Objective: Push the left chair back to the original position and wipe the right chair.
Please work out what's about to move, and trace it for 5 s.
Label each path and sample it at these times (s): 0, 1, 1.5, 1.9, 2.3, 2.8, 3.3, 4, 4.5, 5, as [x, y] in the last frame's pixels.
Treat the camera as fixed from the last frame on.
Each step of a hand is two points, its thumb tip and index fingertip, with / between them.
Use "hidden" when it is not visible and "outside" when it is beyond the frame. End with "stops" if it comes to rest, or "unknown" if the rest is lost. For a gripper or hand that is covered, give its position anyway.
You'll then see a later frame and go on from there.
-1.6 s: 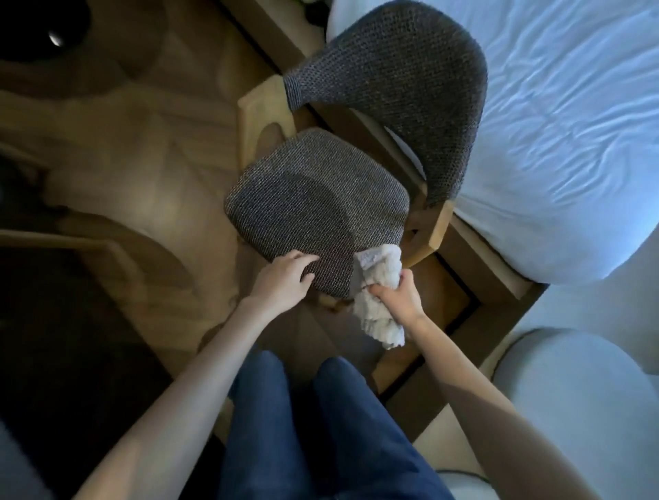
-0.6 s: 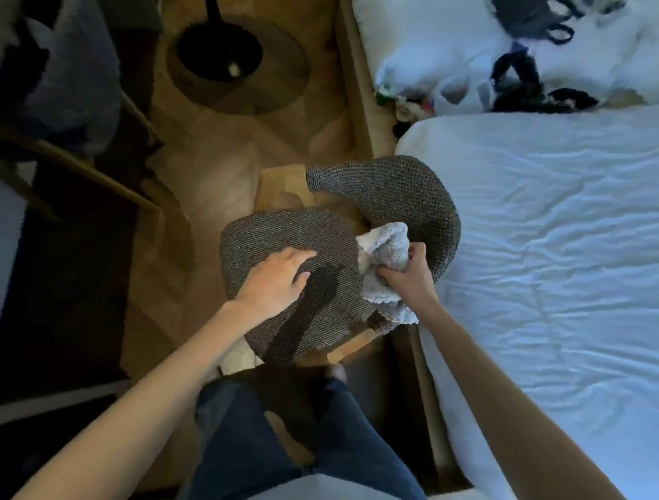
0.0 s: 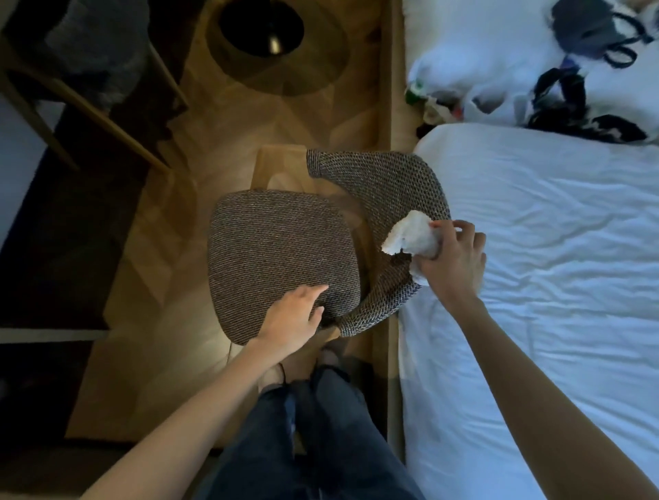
grey woven armchair with wooden frame: [324, 242] [318, 247] [255, 275] [234, 286] [237, 286] [236, 278] [210, 263] [111, 220] [35, 197] outside
small grey cleaning cloth: [414, 242] [413, 225] [329, 306] [334, 340] [333, 324] [330, 310] [298, 282] [174, 224] [72, 175] [1, 170]
left hand: [323, 303]/[326, 278] [353, 331]/[347, 299] [235, 370]/[240, 339] [264, 384]/[255, 356] [340, 351]/[285, 319] [329, 340]/[308, 308] [285, 322]/[268, 284] [162, 268]/[133, 224] [72, 223]/[31, 182] outside
right hand: [420, 261]/[434, 228] [411, 222]/[426, 196] [329, 298]/[349, 279] [316, 343]/[322, 297] [345, 331]/[310, 299] [356, 303]/[316, 288] [319, 261]/[287, 256] [197, 211]/[162, 195] [68, 157]/[51, 156] [24, 158]/outside

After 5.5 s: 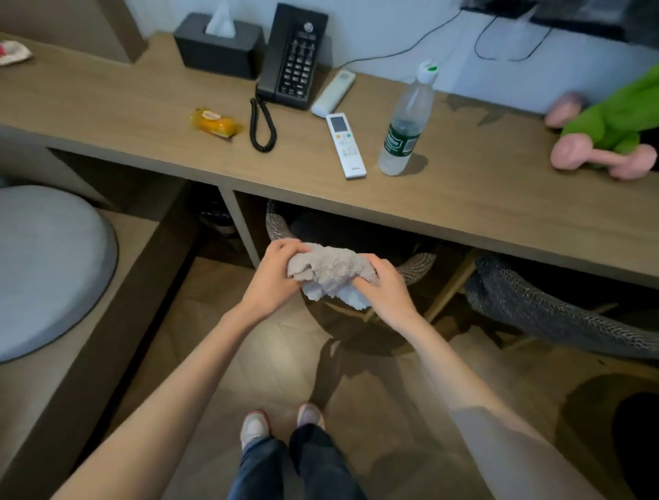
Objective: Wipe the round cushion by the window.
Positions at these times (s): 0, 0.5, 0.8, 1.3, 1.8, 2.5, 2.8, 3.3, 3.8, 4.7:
small grey cleaning cloth: [332, 272] [156, 382] [6, 487] outside outside outside outside [15, 260] [10, 263] outside
left hand: [308, 275]/[309, 252] [122, 358]/[114, 369] outside outside outside outside outside [9, 288]/[9, 257] outside/[9, 273] outside
right hand: [350, 274]/[348, 257] [162, 355]/[159, 347] [22, 417]/[16, 428] outside outside outside outside [31, 262]/[22, 248] [27, 270]/[29, 266] outside

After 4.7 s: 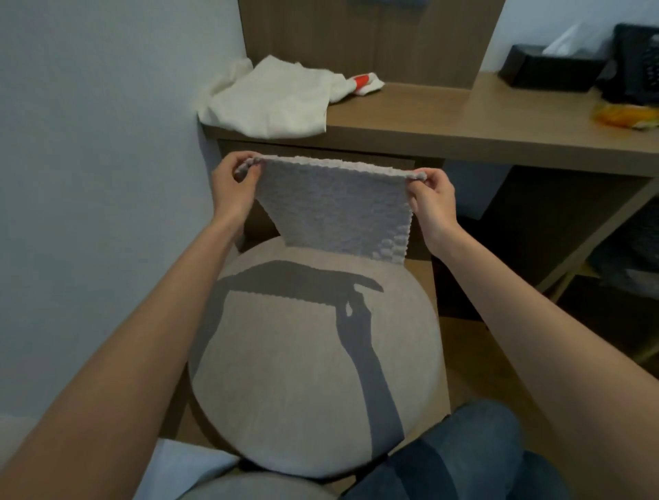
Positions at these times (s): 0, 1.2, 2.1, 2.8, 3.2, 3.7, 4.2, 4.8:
small grey cleaning cloth: [335, 204] [330, 308] [333, 315] [320, 323] [292, 275] [258, 259] [325, 244] [252, 261]
left hand: [256, 161]/[257, 156] [282, 278]/[277, 278] [304, 306]/[294, 295] [263, 306]/[262, 287] [259, 306]/[257, 290] stops
right hand: [408, 178]/[409, 172] [384, 280]/[386, 278] [344, 286]/[343, 279] [316, 323]/[318, 304] [276, 275]/[281, 254] [254, 259]/[251, 249] [328, 240]/[332, 231] [247, 264]/[242, 251]

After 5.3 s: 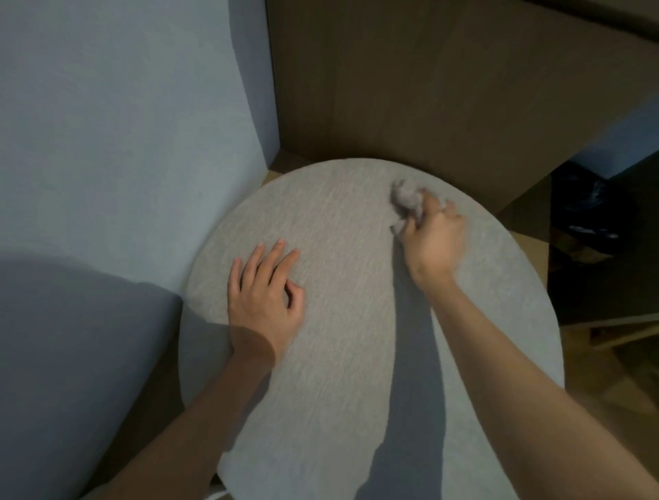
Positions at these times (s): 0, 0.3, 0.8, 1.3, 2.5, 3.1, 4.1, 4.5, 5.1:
small grey cleaning cloth: [414, 208] [372, 252] [400, 352] [431, 383] [475, 217] [525, 442] outside [237, 425] [239, 240]
left hand: [287, 279]/[291, 251] [291, 283]/[292, 249] [343, 297]/[343, 259] [379, 322]/[380, 281] [405, 312]/[420, 278] [407, 310]/[405, 269] [240, 360]/[238, 319] [190, 338]/[181, 305] [185, 333]/[182, 302]
right hand: [418, 214]/[428, 189] [382, 261]/[380, 232] [400, 383]/[399, 346] [426, 414]/[428, 376] [478, 219]/[483, 204] [523, 449]/[528, 424] outside/[269, 495] [225, 436]/[208, 405] [228, 236]/[233, 219]

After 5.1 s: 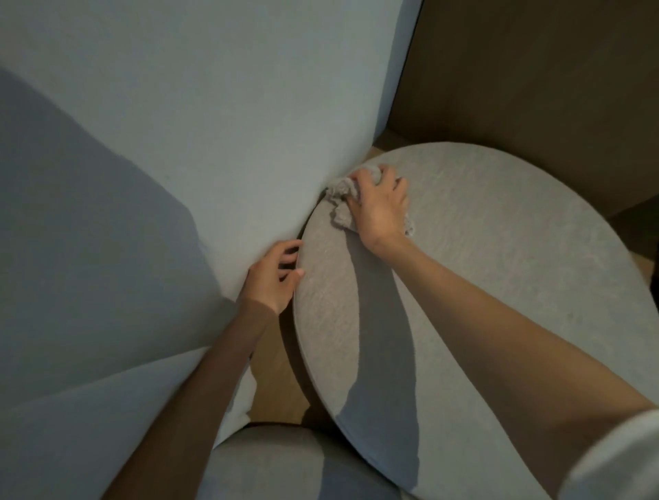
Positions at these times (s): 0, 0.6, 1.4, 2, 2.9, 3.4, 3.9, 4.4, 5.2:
small grey cleaning cloth: [357, 198] [352, 200] [379, 325] [535, 401] [589, 386] outside [631, 249] [649, 350] [631, 471]
left hand: [300, 269]/[300, 243] [300, 269]/[299, 242] [303, 273]/[310, 245] [441, 323]/[457, 290] [514, 324]/[532, 292] [610, 305]/[622, 277] [609, 281]/[611, 252] [617, 282]/[614, 254] [603, 401]/[619, 370]
right hand: [351, 192]/[355, 178] [348, 195]/[345, 180] [387, 337]/[376, 320] [538, 418]/[530, 389] [586, 406]/[584, 376] outside [604, 256]/[594, 240] [627, 368]/[623, 343] [631, 484]/[632, 444]

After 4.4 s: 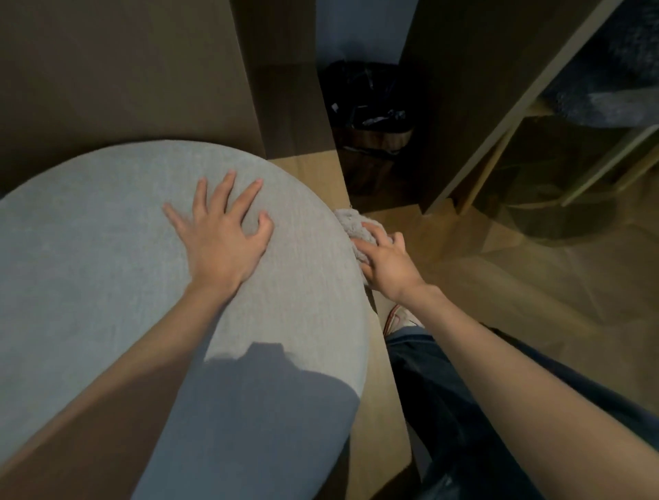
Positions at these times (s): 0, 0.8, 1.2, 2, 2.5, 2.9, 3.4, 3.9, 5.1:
small grey cleaning cloth: [358, 233] [393, 349] [341, 208] [348, 363] outside [342, 495] outside [364, 464] outside
left hand: [263, 211]/[254, 182] [295, 341]/[294, 298] [276, 328]/[251, 284] [321, 497]/[281, 449] outside outside outside outside outside
right hand: [354, 260]/[342, 240] [396, 361]/[384, 324] [342, 213]/[331, 180] [363, 373]/[327, 369] outside outside outside [366, 487]/[340, 467] outside

